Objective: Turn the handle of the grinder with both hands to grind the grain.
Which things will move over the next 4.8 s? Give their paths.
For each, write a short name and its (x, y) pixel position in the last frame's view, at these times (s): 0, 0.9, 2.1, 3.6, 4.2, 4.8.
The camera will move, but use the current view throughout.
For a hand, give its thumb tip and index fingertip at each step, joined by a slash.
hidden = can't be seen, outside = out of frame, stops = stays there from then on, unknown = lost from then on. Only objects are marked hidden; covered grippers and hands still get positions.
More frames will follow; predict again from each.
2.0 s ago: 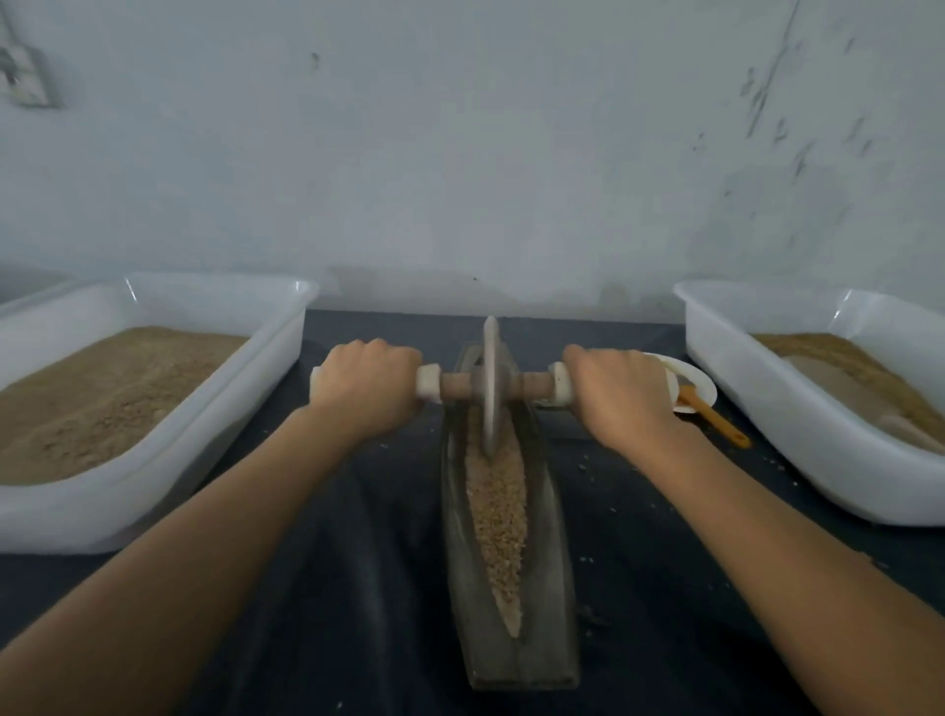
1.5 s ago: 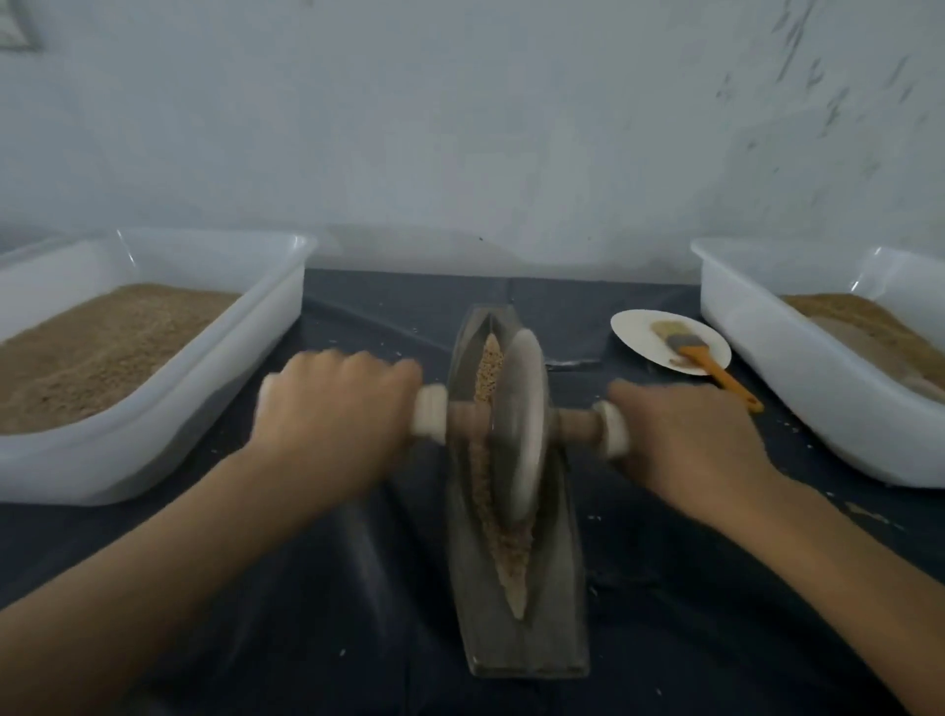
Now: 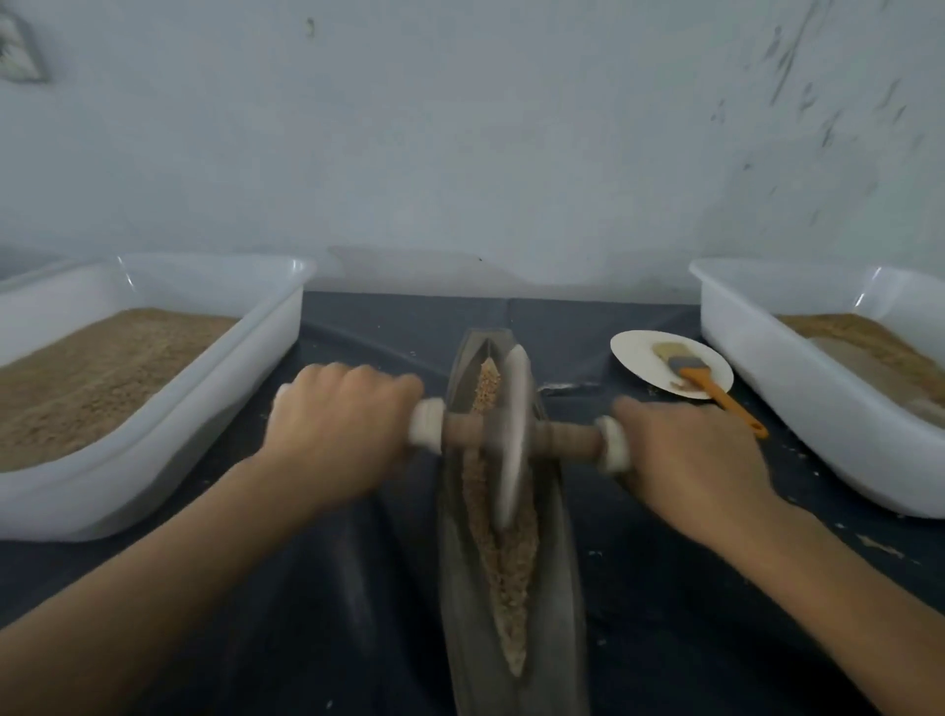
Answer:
metal grinding wheel with wooden axle handle: (512, 437) (494, 367) (532, 506) (539, 507) (506, 473) (495, 382)
left hand: (402, 436)/(388, 418) (418, 366)/(398, 362) (365, 528)/(368, 492) (341, 537)/(363, 498) (398, 496)/(369, 475) (420, 378)/(407, 371)
right hand: (617, 459)/(635, 444) (586, 370)/(591, 354) (663, 564)/(672, 513) (684, 591)/(671, 526) (663, 515)/(647, 464) (598, 392)/(599, 372)

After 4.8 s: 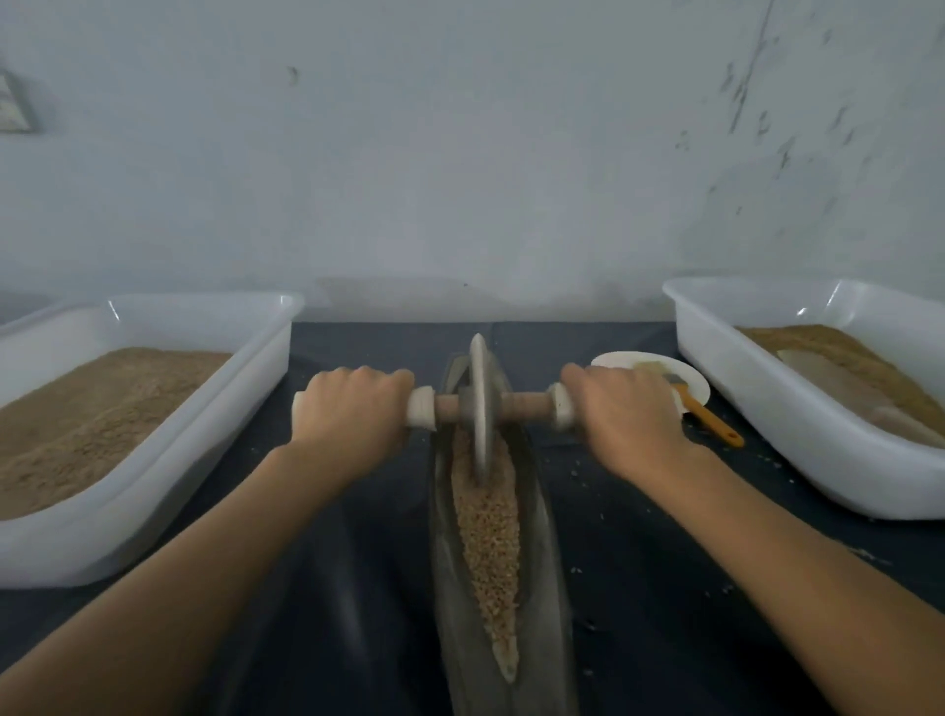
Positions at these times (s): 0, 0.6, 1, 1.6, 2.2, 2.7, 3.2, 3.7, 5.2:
metal grinding wheel with wooden axle handle: (480, 407) (478, 399) (511, 533) (496, 468) (495, 400) (487, 434) (509, 522) (455, 410) (465, 403)
left hand: (407, 408)/(394, 401) (410, 399)/(394, 392) (391, 551)/(378, 512) (401, 479)/(386, 459) (415, 387)/(408, 377) (411, 434)/(396, 423) (346, 582)/(366, 528) (406, 425)/(387, 420) (412, 410)/(394, 403)
right hand: (579, 413)/(578, 394) (581, 403)/(576, 386) (654, 573)/(650, 500) (597, 481)/(617, 465) (570, 416)/(581, 408) (586, 438)/(589, 423) (656, 561)/(654, 519) (563, 402)/(550, 378) (570, 398)/(561, 378)

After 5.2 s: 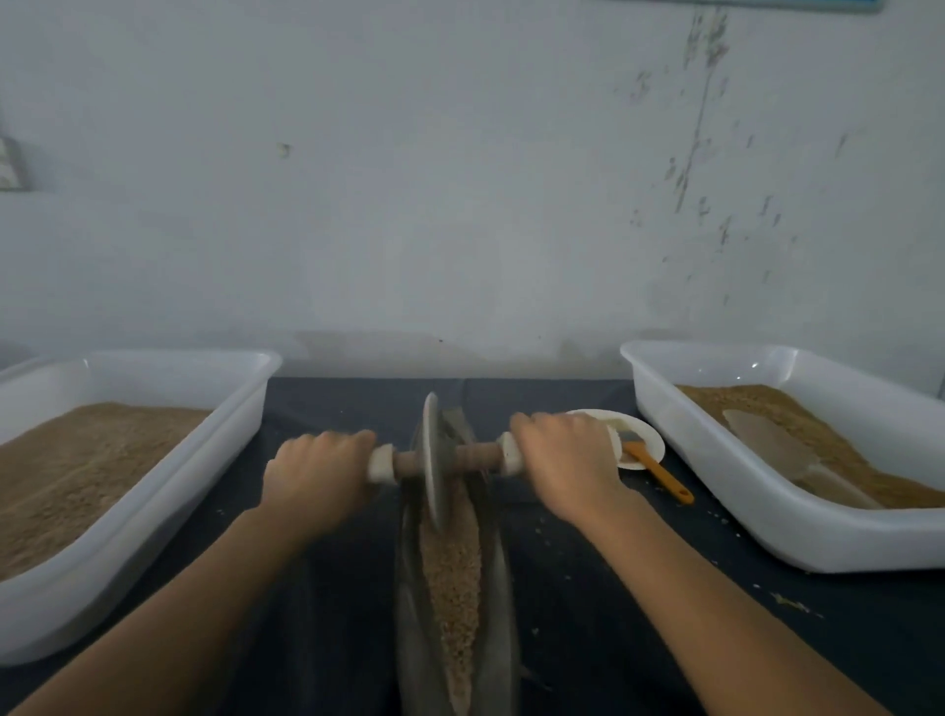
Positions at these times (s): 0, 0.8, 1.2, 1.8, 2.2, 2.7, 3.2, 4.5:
metal grinding wheel with wooden axle handle: (434, 462) (457, 463) (464, 559) (478, 583) (446, 441) (457, 547) (454, 531) (445, 449)
left hand: (382, 469)/(365, 463) (381, 454)/(373, 442) (344, 596)/(349, 550) (300, 649)/(322, 592) (376, 443)/(365, 438) (349, 559)/(336, 549) (346, 564)/(339, 538) (374, 451)/(363, 444)
right hand: (532, 457)/(524, 439) (532, 475)/(537, 464) (580, 587)/(576, 555) (617, 635)/(614, 583) (532, 440)/(530, 426) (601, 590)/(588, 544) (596, 563)/(578, 523) (526, 446)/(527, 429)

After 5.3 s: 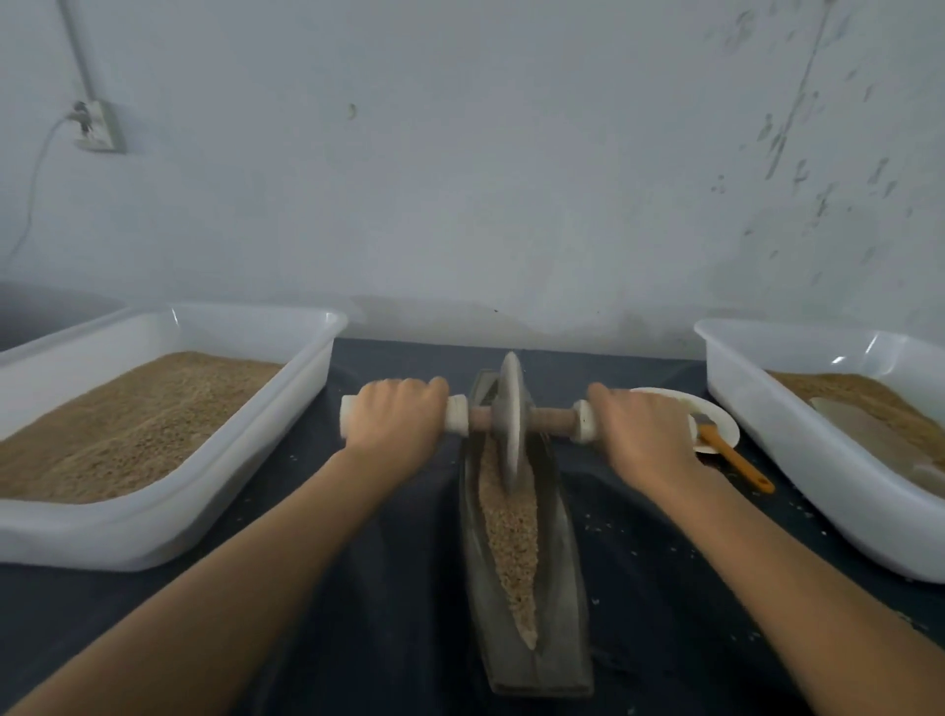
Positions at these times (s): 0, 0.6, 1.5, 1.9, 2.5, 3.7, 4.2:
metal grinding wheel with wooden axle handle: (511, 419) (514, 409) (520, 428) (510, 493) (536, 544) (495, 419) (516, 487)
left hand: (430, 410)/(430, 403) (434, 399)/(434, 393) (434, 417)/(432, 404) (405, 508)/(395, 494) (370, 587)/(384, 544) (433, 418)/(416, 420) (419, 510)/(417, 480)
right hand: (593, 429)/(597, 412) (590, 414)/(596, 404) (596, 442)/(613, 434) (650, 527)/(647, 492) (679, 589)/(686, 553) (592, 424)/(590, 403) (652, 535)/(639, 495)

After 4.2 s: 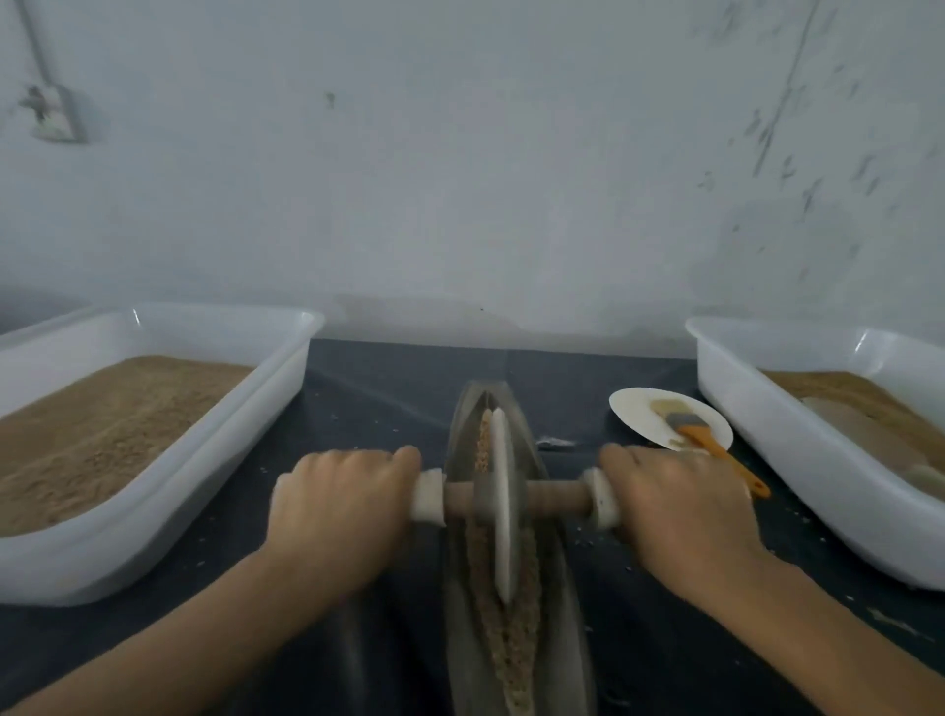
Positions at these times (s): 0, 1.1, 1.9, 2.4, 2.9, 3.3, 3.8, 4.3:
metal grinding wheel with wooden axle handle: (503, 499) (506, 463) (508, 493) (497, 412) (523, 541) (501, 442) (486, 441) (516, 553)
left hand: (400, 526)/(396, 495) (408, 482)/(414, 456) (412, 513)/(408, 481) (419, 404)/(416, 396) (413, 555)/(411, 514) (425, 426)/(422, 412) (422, 445)/(405, 436) (367, 614)/(382, 556)
right hand: (648, 547)/(635, 506) (593, 489)/(597, 467) (610, 522)/(612, 488) (570, 420)/(576, 401) (606, 557)/(635, 539) (588, 451)/(590, 438) (590, 441)/(587, 417) (652, 622)/(648, 556)

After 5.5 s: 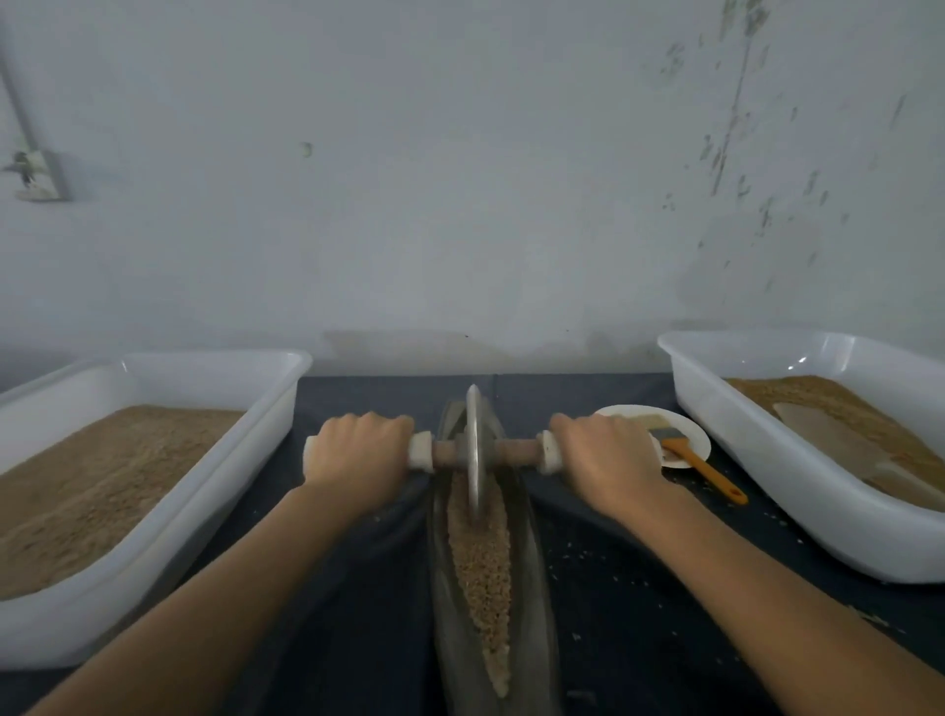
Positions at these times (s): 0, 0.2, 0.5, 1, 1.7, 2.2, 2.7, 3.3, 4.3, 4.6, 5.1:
metal grinding wheel with wooden axle handle: (475, 452) (485, 565) (478, 470) (508, 584) (497, 577) (468, 445) (489, 480) (506, 567) (467, 441) (483, 538) (483, 429)
left hand: (413, 448)/(399, 440) (369, 633)/(368, 581) (403, 475)/(391, 464) (337, 634)/(342, 605) (372, 645)/(369, 588) (407, 452)/(393, 450) (406, 479)/(398, 463) (402, 586)/(391, 546) (411, 455)/(393, 450) (395, 573)/(386, 538) (411, 426)/(405, 412)
right hand: (560, 453)/(559, 438) (642, 612)/(614, 548) (553, 470)/(557, 452) (588, 604)/(590, 553) (616, 618)/(586, 546) (543, 445)/(538, 425) (560, 498)/(557, 476) (628, 626)/(608, 562) (547, 437)/(540, 415) (573, 536)/(555, 500) (545, 432)/(546, 417)

